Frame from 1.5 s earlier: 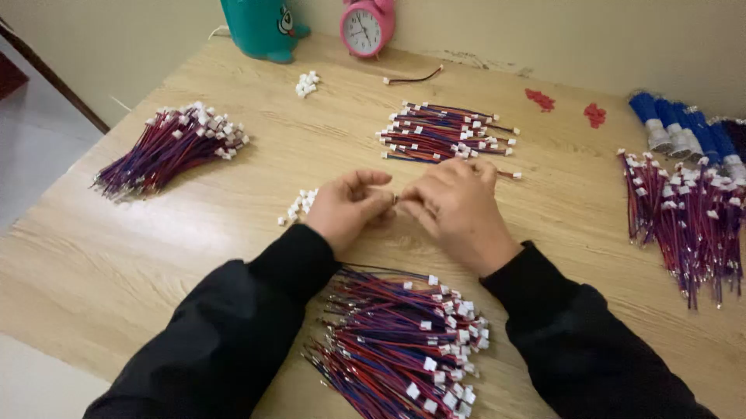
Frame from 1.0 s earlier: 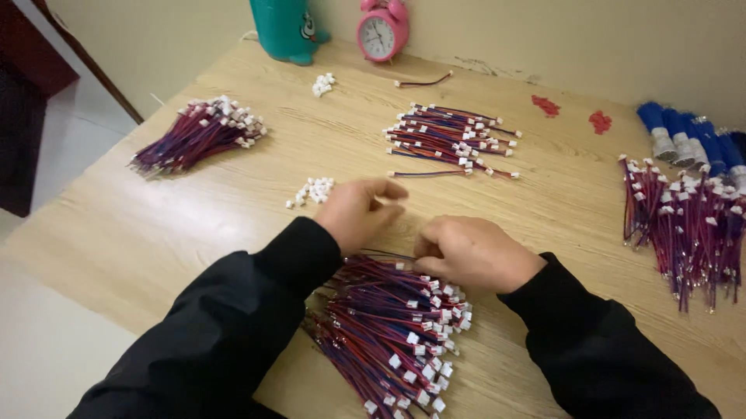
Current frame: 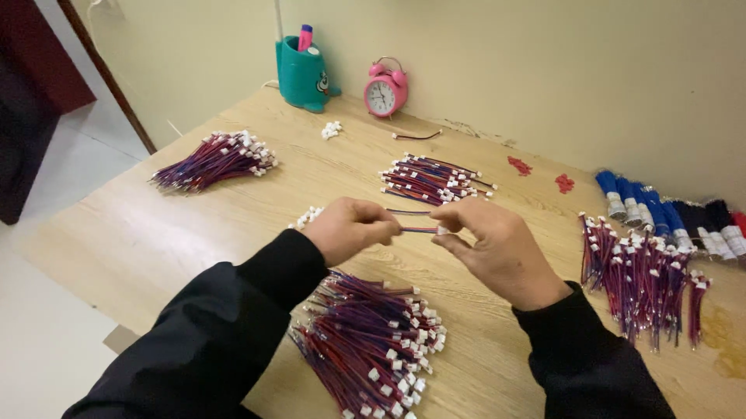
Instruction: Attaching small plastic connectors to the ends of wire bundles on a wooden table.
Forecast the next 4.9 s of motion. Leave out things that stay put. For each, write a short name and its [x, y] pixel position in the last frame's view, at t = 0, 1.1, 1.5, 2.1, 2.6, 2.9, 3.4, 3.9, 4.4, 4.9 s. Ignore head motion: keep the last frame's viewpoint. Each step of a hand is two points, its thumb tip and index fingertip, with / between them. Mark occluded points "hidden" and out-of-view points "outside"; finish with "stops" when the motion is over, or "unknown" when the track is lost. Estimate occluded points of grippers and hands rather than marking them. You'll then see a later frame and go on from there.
red and blue wire pair with white connectors: [416, 230] [376, 216] [377, 212] [372, 215] [374, 222] [375, 225] [379, 222] [373, 224] stops
small white plastic connector: hidden hidden hidden hidden hidden [300, 223] [362, 221] [364, 224] stops
left hand: [395, 231]/[401, 226] [366, 219]/[367, 217] [366, 214]/[368, 217] [361, 212]/[361, 211] [289, 229]/[288, 213] [295, 228]/[293, 224] [362, 227]/[364, 216] stops
right hand: [437, 238]/[430, 217] [377, 213]/[378, 220] [383, 207]/[379, 215] [375, 215]/[370, 218] [375, 220]/[374, 225] [375, 223]/[371, 225] [380, 224]/[377, 226] [376, 226]/[374, 228] [372, 222]/[373, 224] [371, 220]/[372, 225]

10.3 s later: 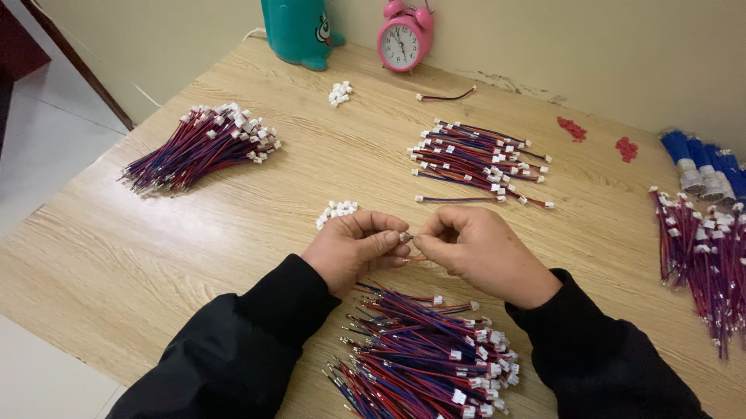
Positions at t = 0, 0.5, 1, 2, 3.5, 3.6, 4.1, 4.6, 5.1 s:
right hand: [418, 243]/[422, 246] [416, 243]/[421, 248] [417, 245]/[424, 247] [418, 249]/[421, 251] [416, 235]/[414, 235] [418, 235]/[416, 236] [413, 234]/[414, 238] [419, 232]/[416, 235] [415, 231]/[414, 231]

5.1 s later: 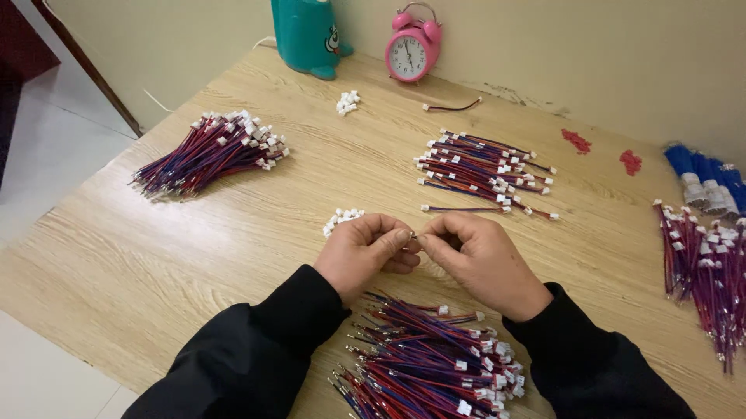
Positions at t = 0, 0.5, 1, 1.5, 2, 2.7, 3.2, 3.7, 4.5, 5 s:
small white plastic connector: [413, 234] [412, 235] [413, 236] [414, 238] [413, 237] [411, 232] [399, 224] [405, 231] stops
left hand: [408, 233]/[411, 235] [408, 234]/[413, 236] [408, 236]/[412, 235] [407, 236]/[413, 237] [408, 235]/[413, 236] [406, 229]/[411, 233] [395, 219]/[396, 219] [397, 226]/[397, 210] stops
right hand: [422, 241]/[420, 241] [421, 240]/[421, 244] [419, 242]/[418, 244] [426, 243]/[422, 244] [422, 244]/[420, 248] [432, 230]/[426, 225] [409, 246]/[408, 245] [419, 236]/[426, 242] stops

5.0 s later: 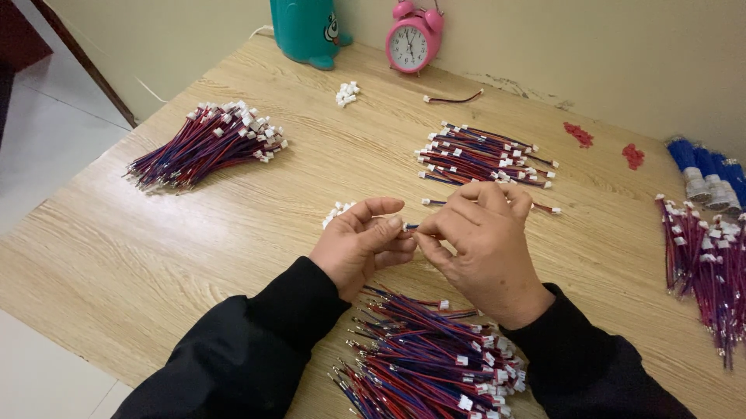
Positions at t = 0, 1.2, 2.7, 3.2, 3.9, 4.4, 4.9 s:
red and blue wire pair with white connectors: [418, 228] [447, 212] stops
red and blue wire pair with white connector: [406, 299] [406, 299] [448, 248] [418, 229] [416, 225] stops
small white plastic connector: [404, 226] [426, 200] stops
left hand: [398, 221]/[399, 208] [403, 225]/[404, 205] [404, 243]/[405, 238] [407, 225]/[410, 221] stops
right hand: [420, 229]/[426, 238] [437, 299]/[440, 289] [499, 253]/[487, 221] [430, 228]/[424, 232] [424, 221]/[420, 225] [416, 228]/[411, 225] [418, 226]/[411, 224]

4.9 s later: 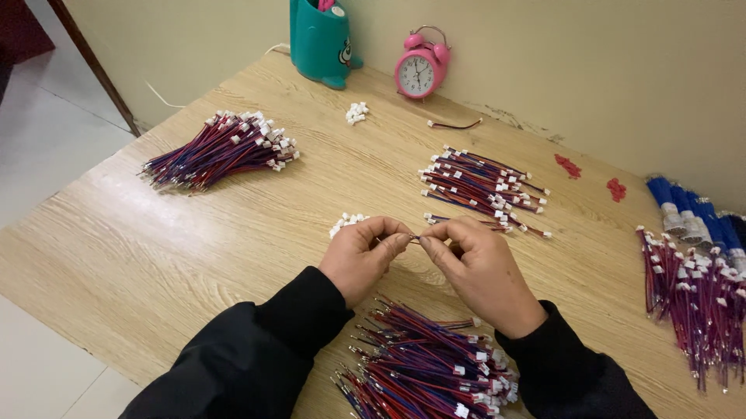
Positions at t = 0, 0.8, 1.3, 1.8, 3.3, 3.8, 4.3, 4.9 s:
red and blue wire pair with white connector: [417, 239] [427, 243] [420, 252] [418, 257] [422, 254] [418, 258] stops
small white plastic connector: hidden hidden [335, 229] [350, 237] [399, 245] [399, 250] [405, 252] [405, 254]
left hand: [406, 238]/[409, 236] [397, 225]/[399, 227] [331, 236]/[333, 221] [349, 240]/[347, 236] [394, 247]/[404, 235] [394, 248]/[403, 240] [400, 253]/[407, 245] [399, 253]/[405, 245]
right hand: [425, 239]/[418, 237] [430, 244]/[423, 246] [426, 254]/[420, 257] [423, 256]/[419, 258] [424, 257]/[420, 260] [422, 259]/[420, 265] stops

